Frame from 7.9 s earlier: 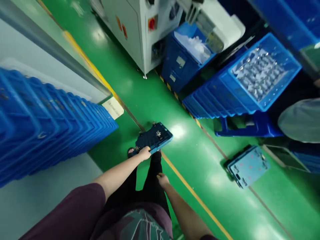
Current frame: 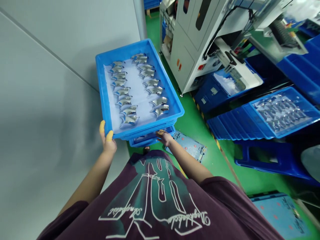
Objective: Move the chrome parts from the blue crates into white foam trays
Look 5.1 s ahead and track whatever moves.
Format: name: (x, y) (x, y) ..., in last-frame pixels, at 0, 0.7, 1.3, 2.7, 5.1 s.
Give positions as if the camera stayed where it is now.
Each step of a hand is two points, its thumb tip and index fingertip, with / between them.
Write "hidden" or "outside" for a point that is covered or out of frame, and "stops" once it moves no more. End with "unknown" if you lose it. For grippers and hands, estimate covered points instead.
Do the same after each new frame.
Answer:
stack of blue crates with chrome parts: (138, 97) (140, 100) (139, 102) (132, 99) (135, 82)
left hand: (112, 131)/(103, 121) (112, 141)/(102, 131) (107, 142)/(97, 131) (93, 128)/(84, 116) (102, 92)/(96, 82)
right hand: (158, 133)/(159, 131) (155, 138)/(159, 138) (152, 140)/(155, 139) (142, 130)/(145, 130) (153, 109)/(155, 109)

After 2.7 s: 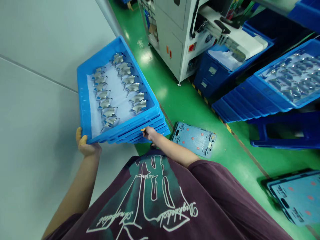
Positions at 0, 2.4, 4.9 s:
stack of blue crates with chrome parts: (122, 101) (118, 84) (120, 82)
left hand: (87, 137)/(79, 128) (86, 101)/(80, 93) (82, 103)/(76, 94)
right hand: (140, 130)/(143, 129) (146, 106)/(147, 106) (147, 104)/(149, 109)

